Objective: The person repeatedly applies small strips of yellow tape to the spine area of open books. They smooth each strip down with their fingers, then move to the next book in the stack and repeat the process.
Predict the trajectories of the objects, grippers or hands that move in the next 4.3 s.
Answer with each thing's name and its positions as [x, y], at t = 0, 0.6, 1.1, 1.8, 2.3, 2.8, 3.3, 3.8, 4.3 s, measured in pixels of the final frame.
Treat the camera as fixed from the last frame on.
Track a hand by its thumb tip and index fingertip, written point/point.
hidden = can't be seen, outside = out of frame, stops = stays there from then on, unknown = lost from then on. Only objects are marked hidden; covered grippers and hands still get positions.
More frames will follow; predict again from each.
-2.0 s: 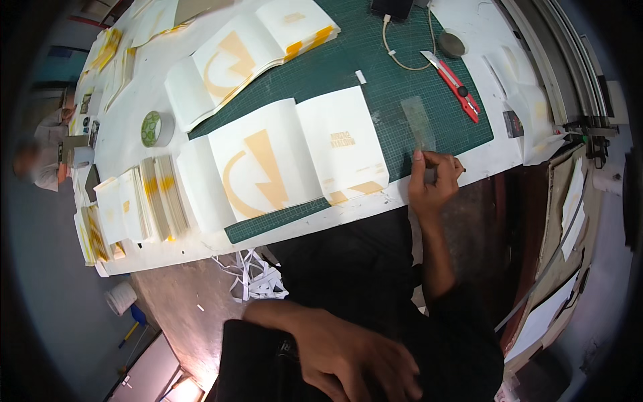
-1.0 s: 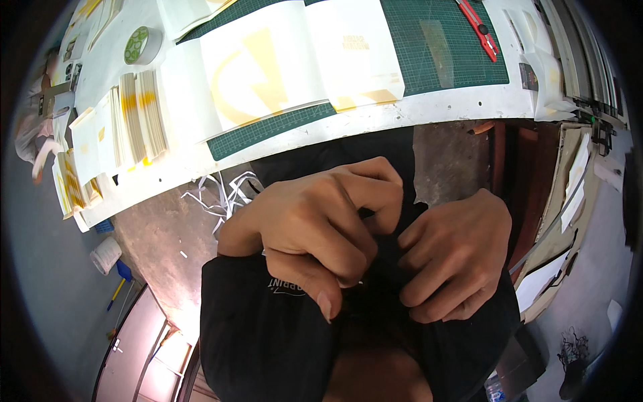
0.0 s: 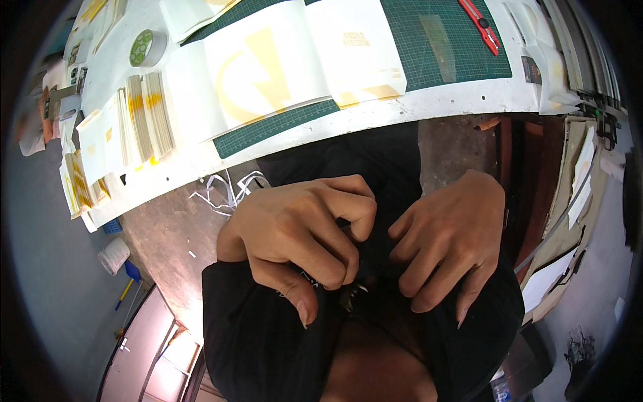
left hand: [294, 335]/[313, 278] [312, 372]/[387, 374] [328, 373]/[419, 362] [349, 113]/[350, 81] [344, 113]/[349, 82] [343, 112]/[347, 83] [341, 112]/[345, 84] [337, 98]/[344, 82] [332, 93]/[345, 79]
right hand: [457, 322]/[421, 305] [516, 214]/[466, 155] [437, 121]/[425, 96] [408, 98]/[406, 78] [409, 104]/[406, 79] [406, 109]/[406, 80] [401, 111]/[403, 80] [395, 112]/[402, 79] [372, 107]/[361, 98]

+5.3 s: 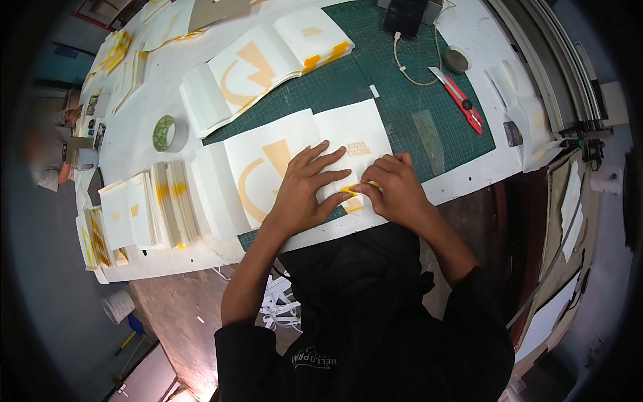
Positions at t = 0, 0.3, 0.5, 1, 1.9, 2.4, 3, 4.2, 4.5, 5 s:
clear plastic scraper strip: [429, 140] [429, 140] [429, 140] [429, 140] [429, 140] [429, 140] [429, 140] [424, 136] [418, 187] [371, 212]
left hand: [344, 197]/[347, 175] [345, 195]/[349, 175] [344, 198]/[356, 186] [332, 197]/[363, 190] [338, 196]/[365, 189] [337, 196]/[361, 190] [347, 188]/[364, 187] [347, 185]/[363, 183] stops
right hand: [359, 188]/[366, 184] [368, 183]/[384, 178] [369, 182]/[385, 177] [368, 177]/[383, 174] [385, 203]/[395, 186] [387, 201]/[391, 183] [394, 187]/[401, 183] [421, 133]/[442, 135] [412, 181]/[421, 166] [367, 204]/[378, 188]

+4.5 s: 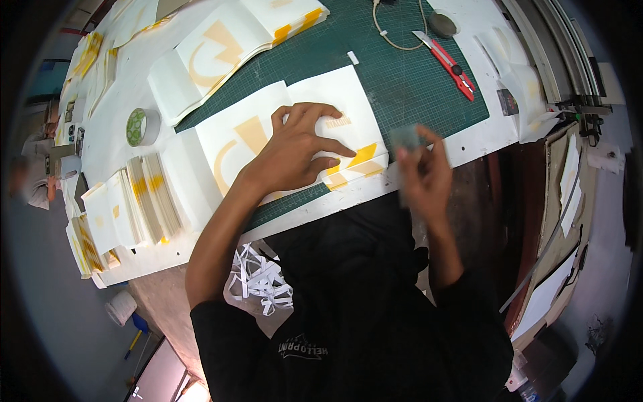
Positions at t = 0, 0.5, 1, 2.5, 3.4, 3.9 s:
clear plastic scraper strip: [407, 159] [356, 187] [439, 124] [432, 106] stops
white and yellow printed cover sheet: [273, 139] [274, 140] [277, 141] [164, 8] [245, 28] [245, 28]
left hand: [330, 163]/[347, 157] [327, 160]/[343, 157] [350, 172]/[347, 152] outside [323, 148]/[313, 106] [321, 150]/[313, 106]
right hand: [400, 152]/[410, 135] [352, 179]/[363, 161] [434, 111]/[445, 103] [400, 139]/[407, 132] [378, 130]/[379, 120] [380, 149]/[382, 137]

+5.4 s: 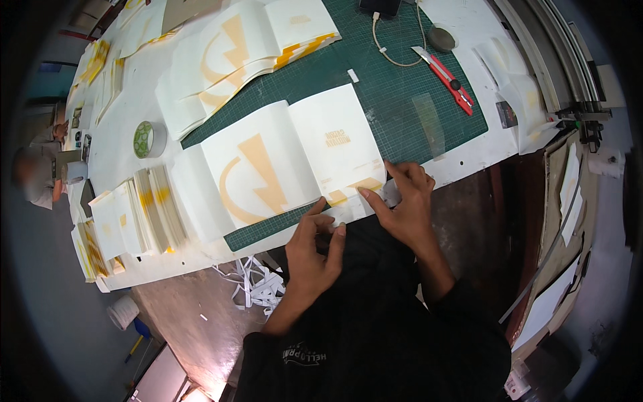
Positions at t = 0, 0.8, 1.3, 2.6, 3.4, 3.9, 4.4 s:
left hand: [341, 228]/[329, 221] [335, 224]/[322, 212] [333, 205]/[334, 185] [326, 205]/[327, 183] [346, 215]/[335, 187] [358, 216]/[339, 186] [355, 210]/[343, 183]
right hand: [365, 195]/[385, 165] [364, 198]/[385, 164] [367, 200]/[385, 163] [350, 187]/[353, 181] [355, 176]/[364, 167] [355, 172]/[370, 165] [361, 170]/[389, 161]

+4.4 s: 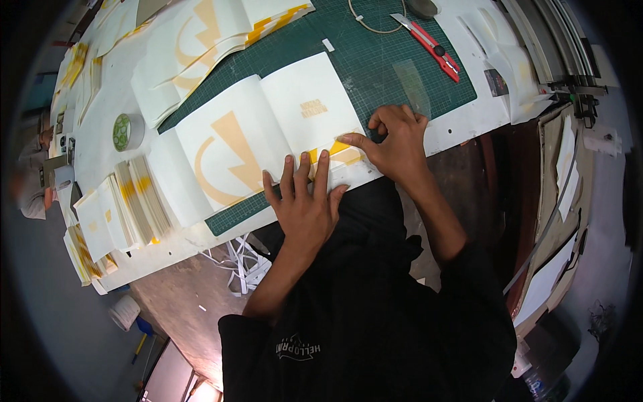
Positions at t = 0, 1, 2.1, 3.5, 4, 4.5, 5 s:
clear plastic scraper strip: [413, 88] [391, 124] [333, 189] [392, 151] [408, 111] [405, 108] [400, 107]
white and yellow printed cover sheet: [252, 138] [253, 135] [254, 135] [253, 132] [250, 131] hidden [219, 11]
left hand: [340, 184]/[325, 155] [329, 153]/[309, 128] [325, 147]/[310, 128] [324, 147]/[310, 127] [327, 152]/[313, 140] outside [280, 31]/[271, 25]
right hand: [344, 142]/[373, 131] [381, 117]/[398, 101] [328, 176]/[340, 157] [388, 132]/[401, 122] [406, 98]/[419, 87] [401, 100]/[413, 88] [396, 103]/[407, 90]

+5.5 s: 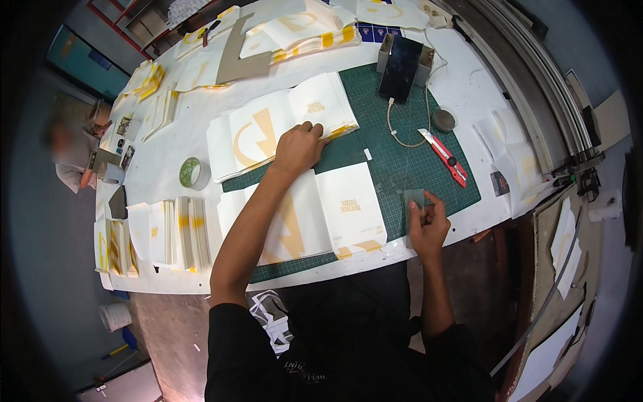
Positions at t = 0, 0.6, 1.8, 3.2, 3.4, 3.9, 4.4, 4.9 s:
clear plastic scraper strip: [414, 211] [413, 211] hidden [404, 197] stops
left hand: [324, 143]/[318, 137] [327, 143]/[316, 130] [224, 128]/[210, 132] [326, 255]/[332, 240] [327, 255]/[331, 240] [332, 255]/[335, 245] [330, 255]/[336, 246] [339, 261]/[339, 240]
right hand: [413, 204]/[423, 193] [412, 202]/[423, 192] [315, 106]/[333, 97] [366, 253]/[360, 239] [366, 253]/[360, 240] [364, 254]/[357, 241] [362, 255]/[356, 242] [364, 253]/[361, 245]

